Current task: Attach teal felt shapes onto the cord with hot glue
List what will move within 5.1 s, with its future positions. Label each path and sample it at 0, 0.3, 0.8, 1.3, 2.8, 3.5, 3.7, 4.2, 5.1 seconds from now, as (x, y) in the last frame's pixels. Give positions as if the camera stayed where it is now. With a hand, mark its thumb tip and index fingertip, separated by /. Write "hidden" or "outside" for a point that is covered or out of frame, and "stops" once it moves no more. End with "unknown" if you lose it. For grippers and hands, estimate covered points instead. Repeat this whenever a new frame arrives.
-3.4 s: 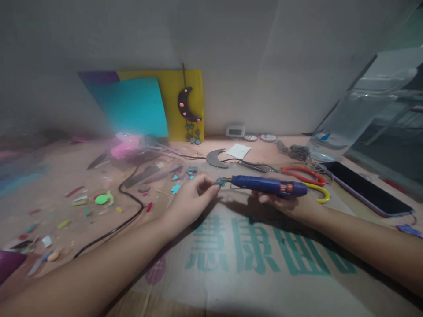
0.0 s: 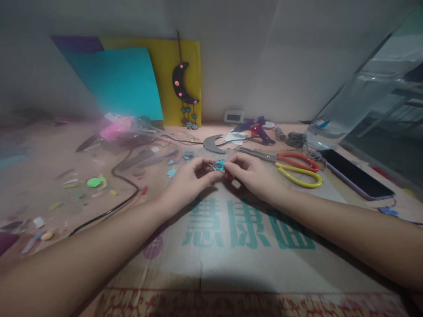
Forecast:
left hand: (220, 170)/(217, 167) (214, 167)/(212, 171) (217, 169)/(216, 166) (217, 170)/(214, 174) (216, 168)/(215, 173) (217, 170)/(217, 177) (218, 171)/(218, 178) (217, 172)/(217, 178) (218, 173)/(217, 174)

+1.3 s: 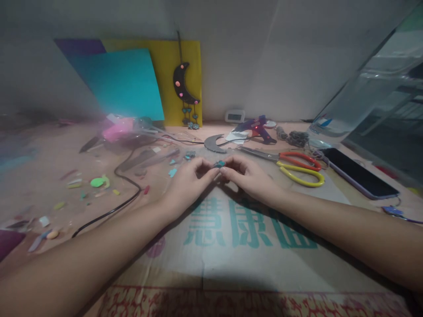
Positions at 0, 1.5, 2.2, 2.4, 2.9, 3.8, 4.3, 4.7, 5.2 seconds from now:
right hand: (220, 169)/(222, 171) (221, 169)/(222, 170) (224, 165)/(225, 171) (224, 164)/(225, 170) (222, 170)/(221, 169) (222, 167)/(226, 171) (235, 152)/(232, 156) (233, 162)/(238, 159) (236, 162)/(241, 164)

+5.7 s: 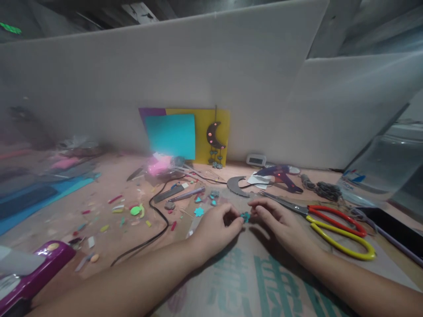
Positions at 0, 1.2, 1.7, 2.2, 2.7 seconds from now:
teal felt flower: (245, 217) (245, 219) (246, 216) (246, 219) (245, 226)
left hand: (242, 218)/(240, 223) (241, 213)/(242, 211) (242, 217)/(241, 221) (244, 222)/(242, 227) (243, 222)/(241, 228)
right hand: (256, 208)/(250, 207) (249, 216)/(248, 223) (254, 212)/(252, 225) (249, 218)/(249, 223) (248, 221)/(249, 227)

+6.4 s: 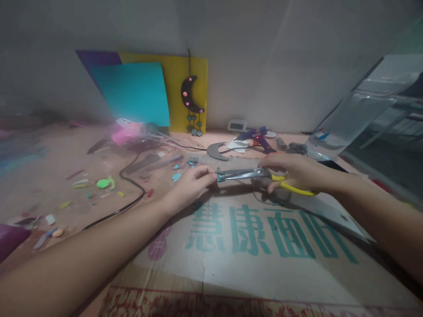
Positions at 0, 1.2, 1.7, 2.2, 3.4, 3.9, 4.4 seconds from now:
scissors with red and yellow handles: (266, 175) hidden (271, 166) hidden (266, 167) stops
left hand: (218, 175)/(212, 185) (219, 175)/(215, 185) (220, 176)/(217, 184) (221, 177)/(219, 183) (220, 177)/(226, 171) (220, 179)/(222, 177) (219, 174)/(219, 176)

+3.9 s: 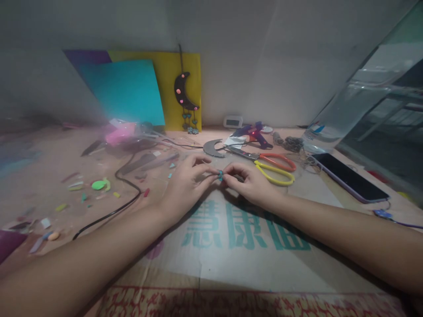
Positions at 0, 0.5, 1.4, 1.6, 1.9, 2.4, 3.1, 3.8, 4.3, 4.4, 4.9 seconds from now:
left hand: (215, 176)/(218, 174) (214, 171)/(214, 173) (216, 177)/(215, 181) (215, 178)/(214, 182) (215, 176)/(214, 181) (215, 173)/(214, 179) (217, 174)/(214, 181) (215, 171)/(214, 179) (217, 174)/(214, 182) (217, 175)/(214, 181) (214, 170)/(212, 177)
right hand: (224, 177)/(222, 180) (224, 176)/(223, 180) (221, 174)/(222, 178) (220, 177)/(222, 180) (223, 171)/(222, 180) (221, 174)/(221, 178) (221, 176)/(222, 180) (222, 173)/(222, 178) (220, 177)/(220, 179) (220, 177)/(220, 180) (229, 170)/(222, 167)

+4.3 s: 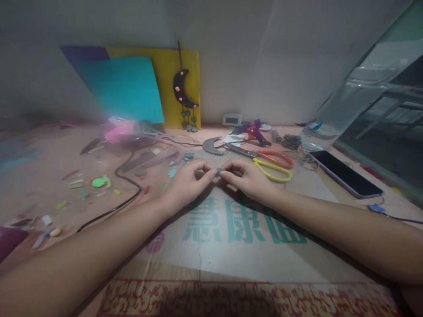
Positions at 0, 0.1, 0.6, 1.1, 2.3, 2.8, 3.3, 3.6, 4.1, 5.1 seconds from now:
teal felt flower: (218, 172) (219, 171) (216, 171) (214, 167) (215, 168) (197, 153) (205, 158) (216, 167) (218, 171) (221, 169)
thin twine cord: hidden hidden (223, 175) (221, 171) (224, 170) (214, 169) (219, 169) (223, 170) hidden hidden
left hand: (216, 171)/(213, 178) (217, 171)/(214, 178) (214, 167)/(211, 174) (211, 165)/(209, 171) (213, 165)/(210, 172) (193, 150)/(194, 159) (201, 155)/(201, 162) (211, 165)/(211, 172) (214, 167)/(215, 174) (216, 173)/(219, 173)
right hand: (219, 174)/(219, 176) (219, 174)/(219, 177) (228, 167)/(222, 164) (225, 167)/(222, 161) (235, 175)/(229, 169) (233, 167)/(229, 163) (238, 173)/(233, 170) (230, 170)/(226, 169) (223, 172)/(221, 175) (225, 171)/(223, 175)

